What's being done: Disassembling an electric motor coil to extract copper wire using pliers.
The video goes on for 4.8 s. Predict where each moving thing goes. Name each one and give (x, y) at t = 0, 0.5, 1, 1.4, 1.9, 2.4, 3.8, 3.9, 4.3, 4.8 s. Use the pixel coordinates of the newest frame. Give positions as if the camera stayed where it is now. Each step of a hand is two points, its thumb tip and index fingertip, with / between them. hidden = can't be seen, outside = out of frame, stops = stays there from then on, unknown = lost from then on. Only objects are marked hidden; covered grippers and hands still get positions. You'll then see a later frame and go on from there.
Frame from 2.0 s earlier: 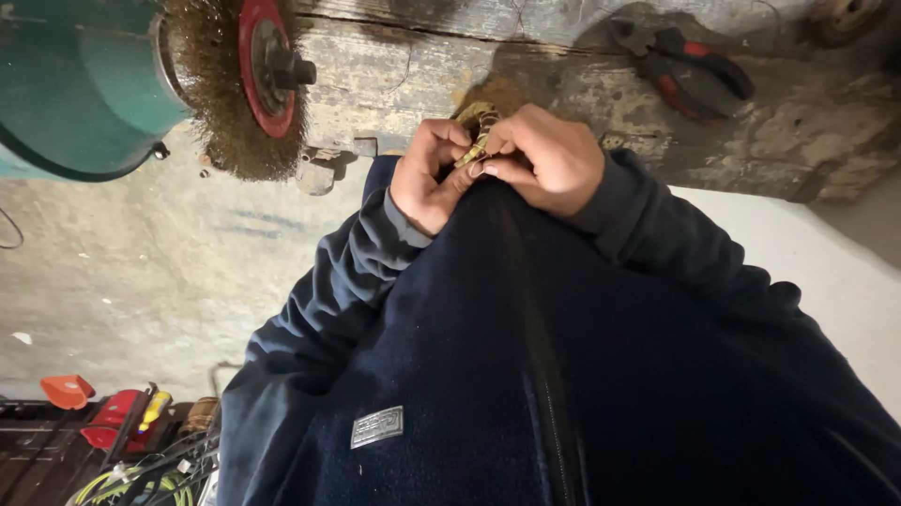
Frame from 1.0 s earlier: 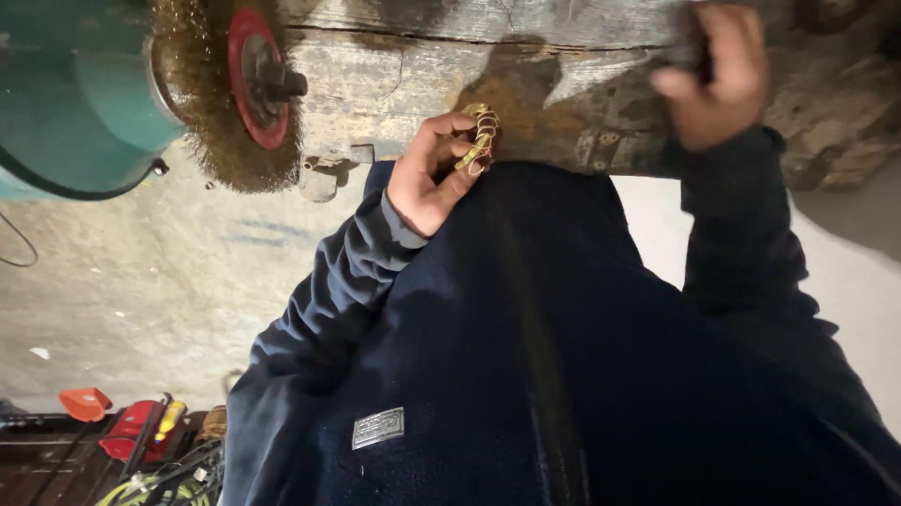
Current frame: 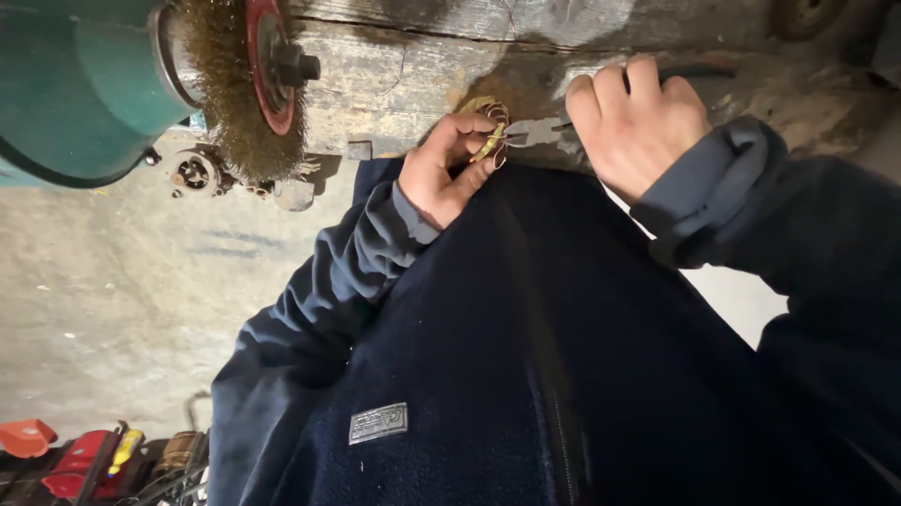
copper wire coil bound with string: (490, 132) (491, 124) (475, 137) (492, 158) (495, 143) (497, 142) (465, 148) (470, 165) (481, 135) (490, 76)
red and black pliers: (577, 124) (556, 151) (559, 144) (567, 92) (588, 107) (575, 134) (574, 13) stops
left hand: (492, 162)/(487, 127) (485, 153)/(494, 106) (485, 176)/(501, 124) (489, 178)/(502, 137) (478, 171)/(494, 133) (482, 173)/(496, 135) (463, 123)/(469, 131) (465, 136)/(475, 132) (438, 123)/(436, 91) (488, 126)/(481, 68)
right hand: (597, 111)/(600, 87) (569, 185)/(549, 137) (574, 163)/(573, 126) (562, 84)/(556, 59) (598, 113)/(588, 87) (599, 130)/(570, 98) (508, 178)/(491, 116) (502, 190)/(498, 133) (497, 152)/(503, 118) (502, 109)/(505, 99)

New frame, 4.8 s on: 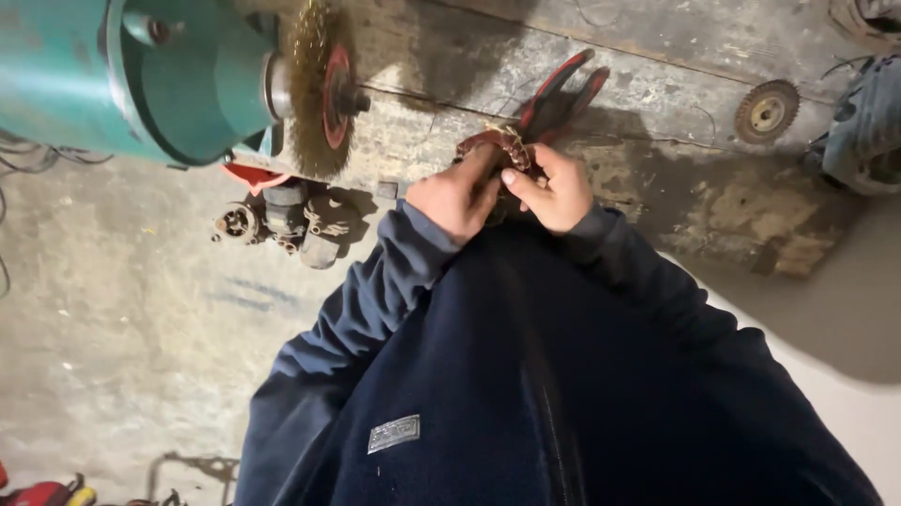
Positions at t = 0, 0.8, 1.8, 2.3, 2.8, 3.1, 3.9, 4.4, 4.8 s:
copper wire coil bound with string: (498, 148) (528, 170) (531, 169) (521, 171) (512, 177) (515, 177) (518, 171) (522, 172) (512, 176)
left hand: (495, 183)/(492, 140) (497, 200)/(495, 202) (460, 197)/(458, 207) (508, 193)/(500, 171) (484, 175)/(483, 167) (487, 198)/(477, 181) (499, 212)/(478, 217) (500, 179)/(481, 167) (487, 183)/(481, 179)
right hand: (506, 174)/(509, 167) (521, 188)/(533, 165) (512, 196)/(526, 182) (508, 211)/(515, 167) (499, 206)/(514, 185) (505, 212)/(513, 183) (507, 195)/(516, 173) (508, 200)/(515, 171) (500, 199)/(516, 181)

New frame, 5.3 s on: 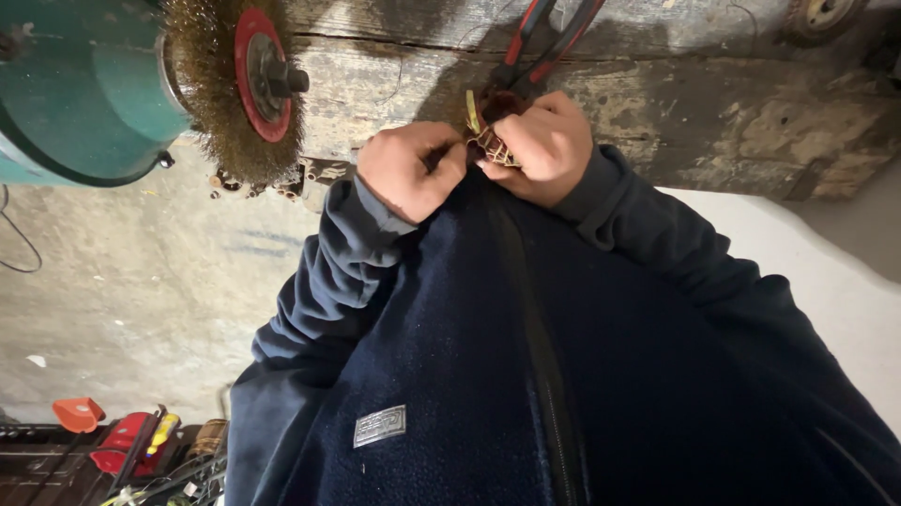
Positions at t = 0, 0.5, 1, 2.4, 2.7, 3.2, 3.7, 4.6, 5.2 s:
left hand: (462, 152)/(460, 149) (455, 150)/(457, 144) (455, 130)/(443, 136) (448, 148)/(448, 155) (457, 148)/(451, 169) (466, 147)/(450, 145) (464, 157)/(466, 139) (416, 125)/(410, 114) (462, 143)/(457, 134)

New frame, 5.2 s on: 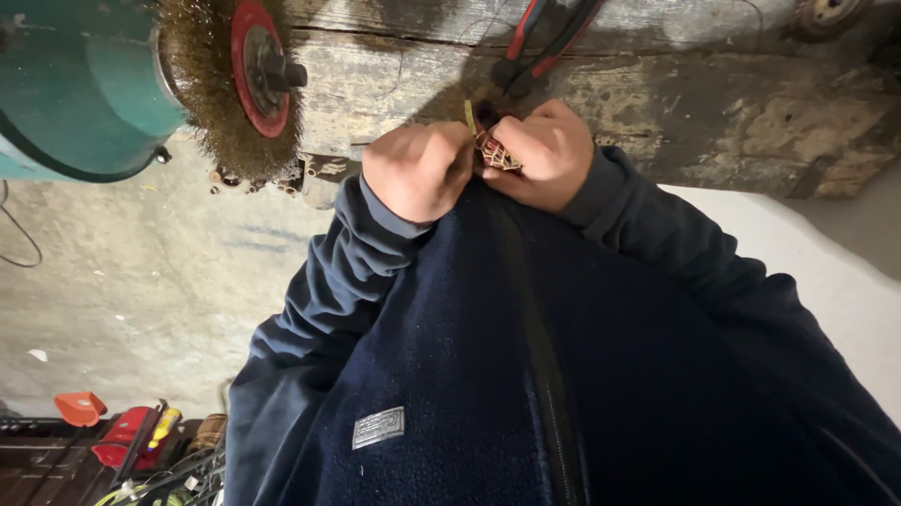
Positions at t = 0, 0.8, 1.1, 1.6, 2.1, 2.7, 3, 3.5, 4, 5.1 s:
copper wire coil bound with string: (493, 145) (496, 154) (501, 153) (563, 118) (536, 171) (528, 176) (534, 172) (542, 136) (517, 164) (530, 143)
left hand: (463, 143)/(458, 133) (457, 151)/(436, 131) (470, 156)/(465, 126) (404, 201)/(398, 187) (527, 166)/(526, 106) (503, 183)/(515, 166) (496, 191)/(509, 176) (525, 220)/(507, 208) (509, 193)/(517, 173) (523, 197)/(532, 168)
right hand: (487, 175)/(499, 149) (482, 177)/(505, 150) (486, 184)/(501, 155) (537, 144)/(561, 128) (520, 192)/(520, 167) (513, 205)/(522, 178) (522, 210)/(525, 188) (530, 175)/(546, 141) (506, 208)/(523, 192) (559, 193)/(563, 177)

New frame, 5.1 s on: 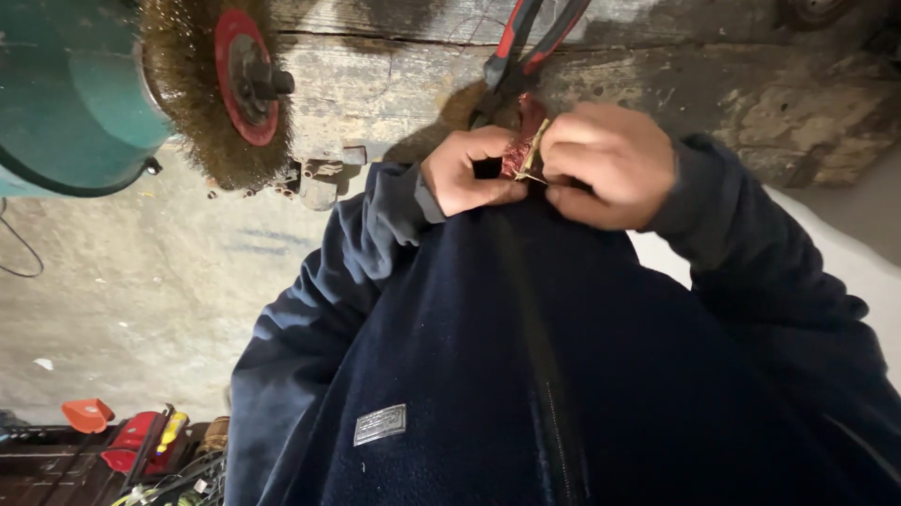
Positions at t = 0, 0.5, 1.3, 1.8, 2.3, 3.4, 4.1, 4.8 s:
copper wire coil bound with string: (525, 145) (506, 137) (514, 202) (511, 172) (506, 168) (498, 139) (503, 132) (454, 111)
left hand: (519, 198)/(528, 169) (510, 194)/(514, 157) (522, 240)/(519, 215) (505, 227)/(522, 179) (520, 222)/(520, 158) (512, 184)/(502, 146) (513, 181)/(500, 138) (440, 155)/(452, 118)
right hand: (554, 194)/(557, 178) (587, 206)/(587, 206) (534, 133)/(548, 157) (653, 104)/(638, 122) (529, 185)/(531, 163) (526, 184)/(528, 172) (538, 239)/(533, 228) (557, 177)/(542, 168)

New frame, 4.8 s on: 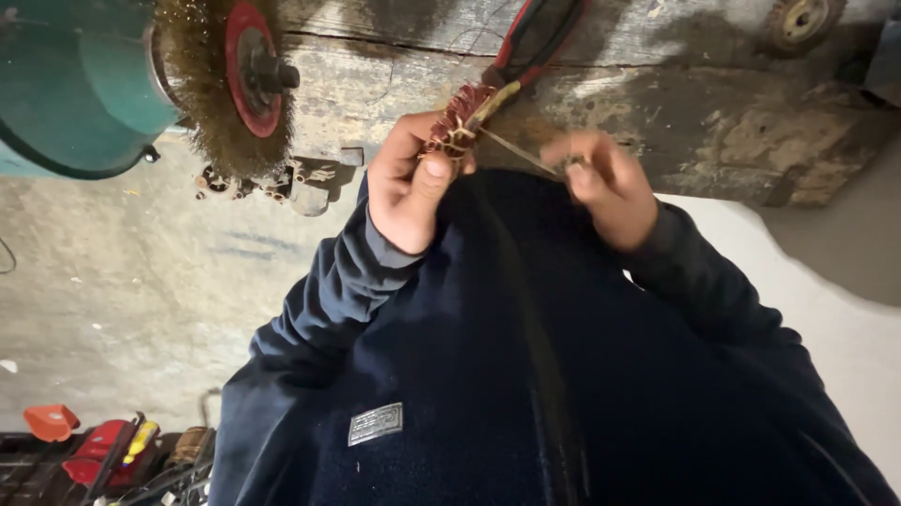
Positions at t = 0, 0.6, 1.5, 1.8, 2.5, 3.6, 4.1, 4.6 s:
copper wire coil bound with string: (463, 121) (501, 216) (509, 205) (485, 163) (511, 156) (494, 210) stops
left hand: (451, 161)/(462, 127) (493, 246)/(515, 218) (507, 245)/(500, 118) (502, 195)/(504, 135) (513, 206)/(500, 108) (494, 241)/(529, 130) (493, 236)/(514, 126) (491, 237)/(498, 184)
right hand: (558, 191)/(543, 181) (608, 108)/(586, 102) (500, 183)/(534, 148) (551, 249)/(582, 225) (546, 184)/(560, 163) (537, 218)/(546, 204) (530, 216)/(530, 203) unknown

